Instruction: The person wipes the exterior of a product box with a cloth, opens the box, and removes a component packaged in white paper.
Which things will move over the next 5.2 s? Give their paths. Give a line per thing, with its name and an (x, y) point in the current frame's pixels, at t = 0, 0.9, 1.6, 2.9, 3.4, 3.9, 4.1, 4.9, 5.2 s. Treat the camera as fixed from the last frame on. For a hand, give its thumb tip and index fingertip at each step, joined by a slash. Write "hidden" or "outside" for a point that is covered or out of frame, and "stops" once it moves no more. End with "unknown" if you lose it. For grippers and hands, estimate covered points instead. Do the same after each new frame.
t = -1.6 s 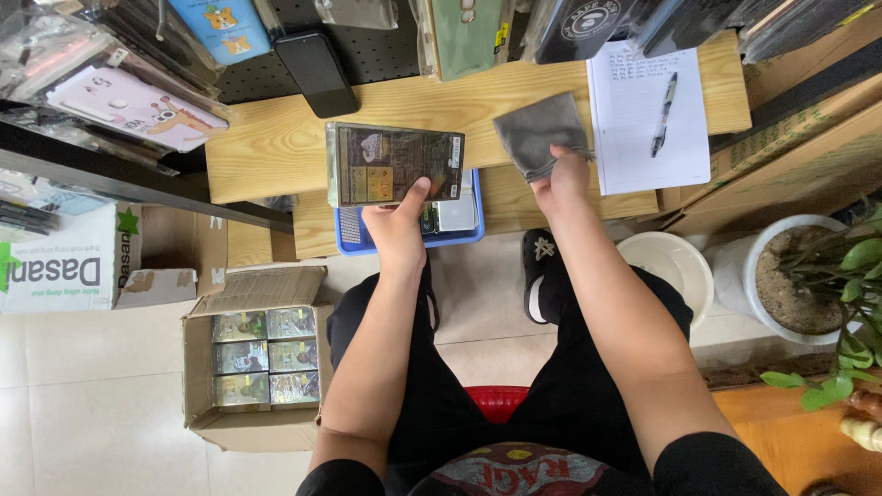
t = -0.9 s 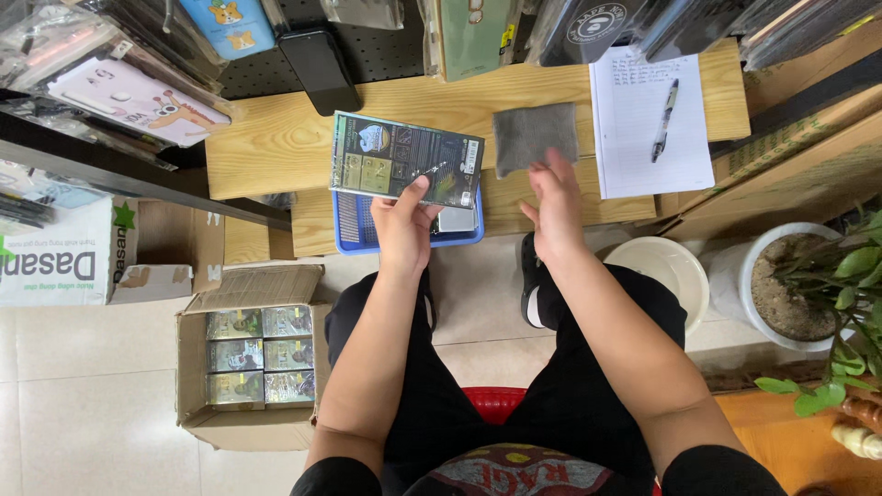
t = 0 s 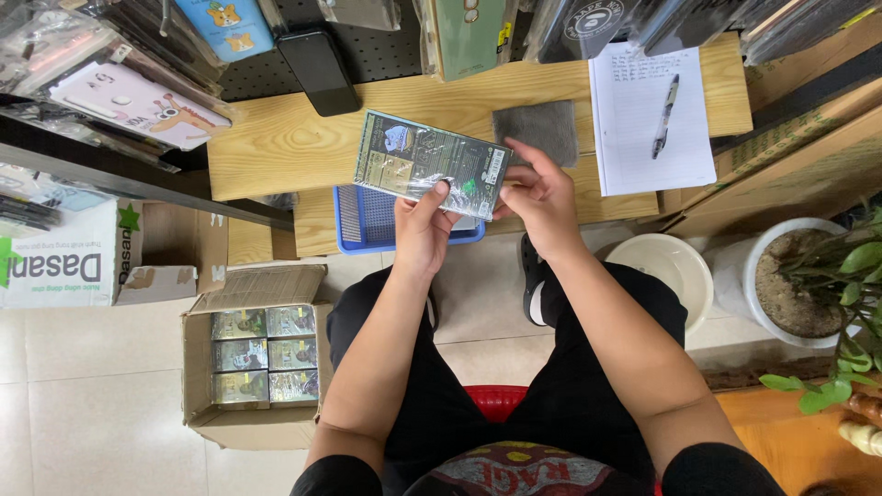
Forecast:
dark holographic product box: (431, 165) (430, 166) (421, 165) (418, 165) (458, 175) (315, 146) (336, 151) (401, 132) (400, 130)
stack of white paper sleeves: hidden hidden hidden hidden hidden (485, 166) (509, 154) (520, 144) (514, 147)
left hand: (448, 184)/(444, 170) (423, 172)/(437, 169) (410, 176)/(430, 178) (434, 182)/(427, 181) (478, 212)/(462, 199) (325, 171)/(319, 165) (336, 163)/(324, 159) (427, 169)/(406, 139) (420, 161)/(410, 132)
right hand: (504, 200)/(509, 147) (526, 198)/(501, 184) (488, 221)/(465, 224) (487, 200)/(499, 153) (518, 169)/(499, 181) (513, 172)/(519, 162) (533, 163)/(542, 154) (552, 157)/(560, 161) (546, 159)/(552, 166)

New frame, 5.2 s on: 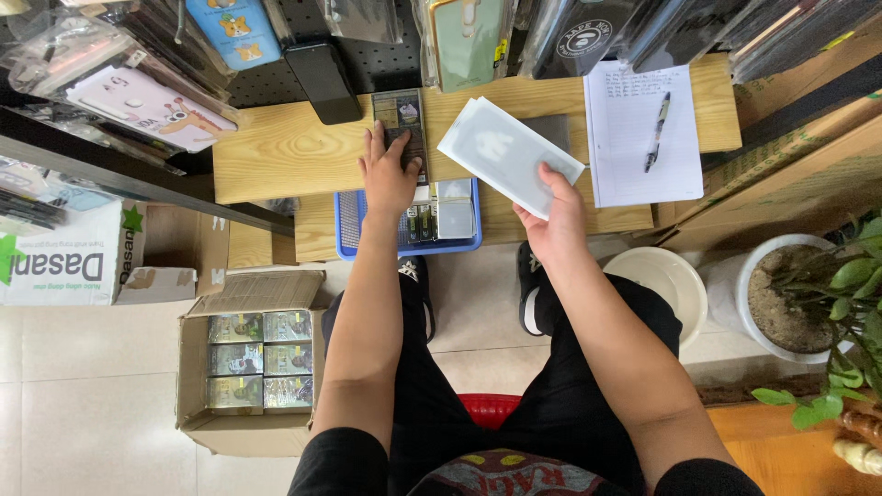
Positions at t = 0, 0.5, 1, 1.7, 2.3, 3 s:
stack of white paper sleeves: (509, 156) (463, 153) (482, 148) (470, 144) (471, 162) (472, 146)
left hand: (419, 169)/(409, 141) (462, 172)/(453, 157) (472, 165)/(467, 144) (471, 167)/(461, 146) (473, 171)/(463, 161) (493, 202)/(472, 156)
right hand: (539, 168)/(545, 175) (480, 198)/(496, 184) (485, 165)/(491, 144) (492, 175)/(502, 141) (511, 151)/(516, 140) (487, 171)/(490, 161)

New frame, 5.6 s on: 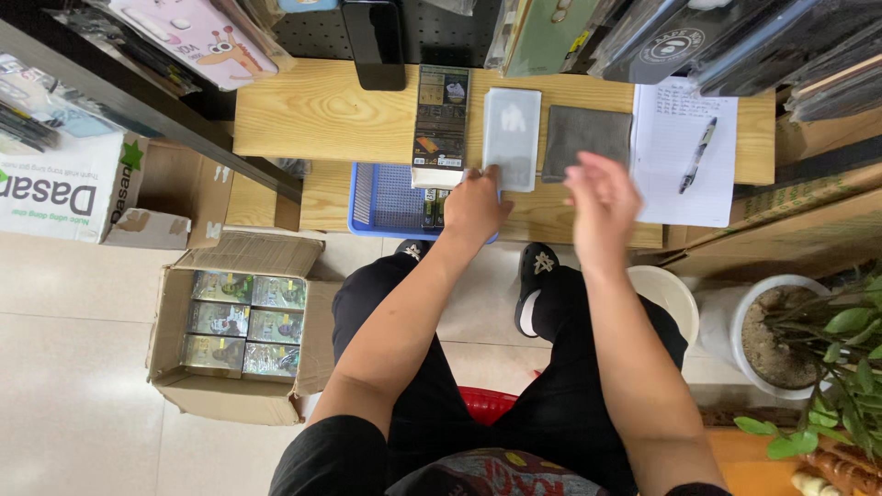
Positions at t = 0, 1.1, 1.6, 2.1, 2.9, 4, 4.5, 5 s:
single white paper sleeve: hidden hidden hidden hidden (516, 141) (490, 165) (506, 175) (527, 245)
black glass screen protector: hidden hidden hidden hidden hidden hidden (515, 107) (538, 170)
left hand: (509, 213)/(494, 184) (509, 208)/(486, 188) (511, 193)/(495, 177) (510, 196)/(494, 174) (508, 211)/(480, 175) (474, 120)/(513, 126) (499, 119)/(555, 147) (519, 197)/(559, 210)
right hand: (579, 190)/(588, 178) (607, 179)/(615, 180) unknown

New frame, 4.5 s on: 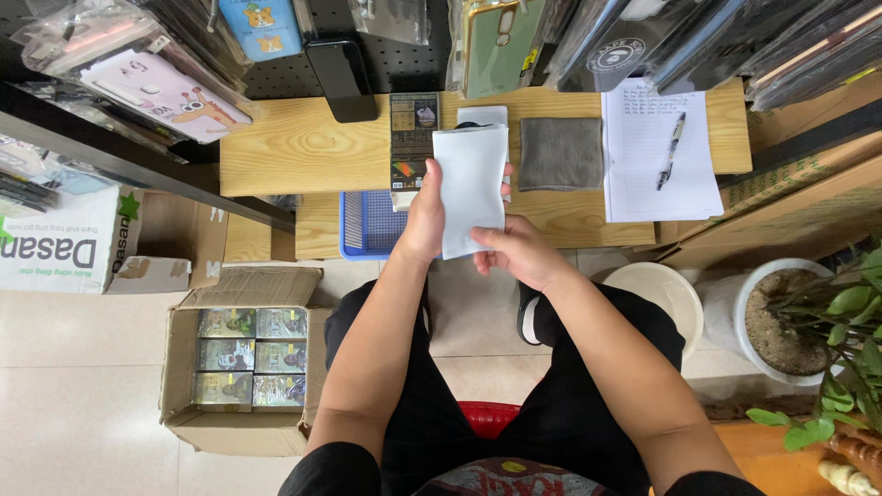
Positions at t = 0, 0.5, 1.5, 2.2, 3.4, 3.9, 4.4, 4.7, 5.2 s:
single white paper sleeve: (471, 192) (496, 258) (518, 291) (517, 284) (521, 296) (507, 296) (485, 262) (474, 253) (427, 216)
black glass screen protector: (473, 127) (501, 185) (538, 213) (544, 215) (570, 220) (515, 264) (487, 245) (476, 236) (436, 211)
left hand: (449, 142)/(513, 162) (479, 214)/(526, 221) (496, 242)/(563, 263) (514, 253)/(545, 251) (517, 242)/(565, 266) (488, 223)/(553, 254) (465, 205)/(514, 211) (446, 206)/(484, 205) (403, 187)/(455, 175)
right hand: (469, 236)/(473, 249) (558, 203)/(525, 182) (588, 226)/(523, 198) (556, 207)/(559, 212) (643, 158)/(586, 151) (542, 206)/(507, 198) (525, 231)/(516, 180) (498, 257)/(481, 203) (442, 333)/(417, 288)

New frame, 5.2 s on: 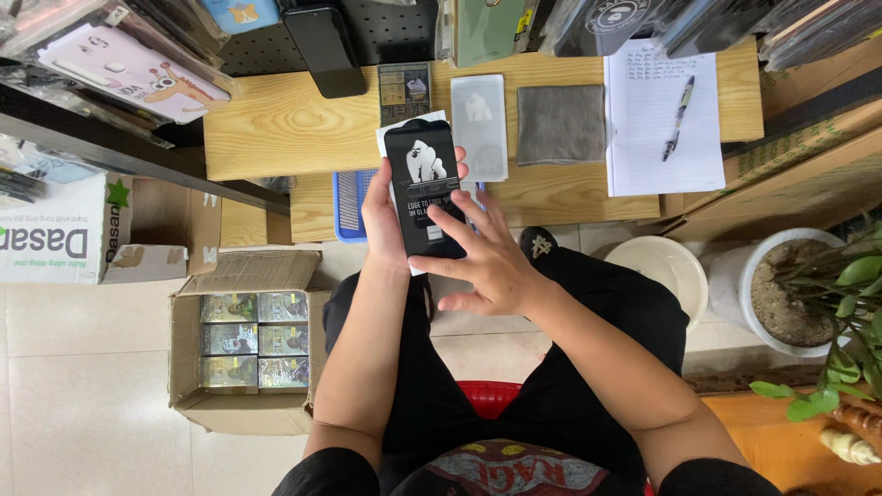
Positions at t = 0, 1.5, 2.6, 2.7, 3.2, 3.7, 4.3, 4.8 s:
single white paper sleeve: (418, 196) (462, 237) (444, 230) (450, 237) (471, 264) (472, 258) (471, 247) (476, 238)
black glass screen protector: (427, 190) (467, 209) (455, 203) (460, 205) (488, 233) (487, 230) (474, 221) (478, 213)
left hand: (391, 165)/(446, 151) (435, 163)/(500, 173) (417, 159)/(490, 168) (423, 156)/(489, 168) (462, 202)/(508, 212) (465, 199)/(507, 200) (451, 198)/(488, 187) (445, 182)/(488, 182)
right hand: (436, 317)/(410, 272) (472, 257)/(441, 216) (446, 293)/(417, 253) (454, 282)/(426, 239) (493, 238)/(472, 184) (494, 237)/(487, 167) (497, 212)/(500, 148) (495, 211)/(512, 142)

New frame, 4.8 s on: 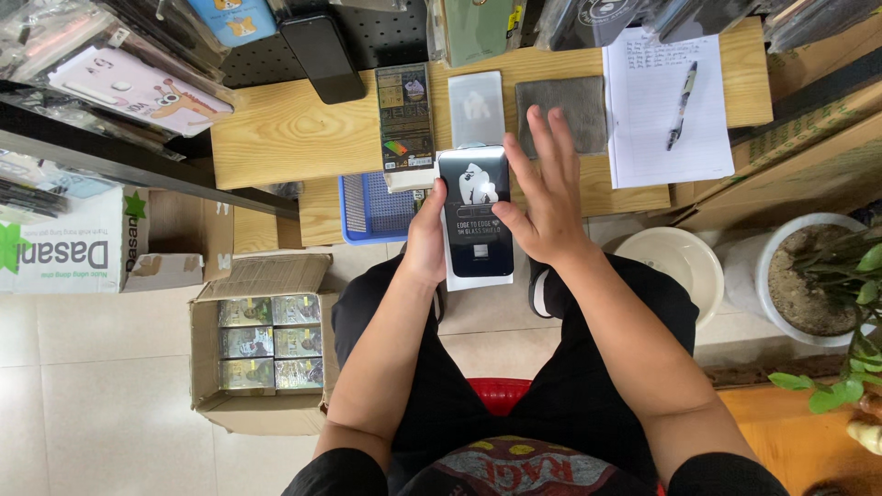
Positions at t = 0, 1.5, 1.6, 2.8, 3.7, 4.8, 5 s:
single white paper sleeve: (475, 237) (428, 210) (429, 213) (439, 224) (477, 233) (476, 240) (480, 230)
black glass screen protector: (477, 212) (417, 177) (415, 177) (436, 188) (495, 230) (492, 228) (500, 227)
left hand: (442, 183)/(486, 180) (364, 160)/(394, 126) (360, 158)/(386, 123) (395, 163)/(399, 130) (517, 234)/(496, 158) (505, 222)/(479, 151) (519, 239)/(489, 157)
right hand: (492, 210)/(505, 140) (449, 292)/(424, 250) (456, 286)/(431, 245) (460, 303)/(438, 265) (520, 224)/(497, 174) (510, 227)/(478, 187) (514, 214)/(489, 172)

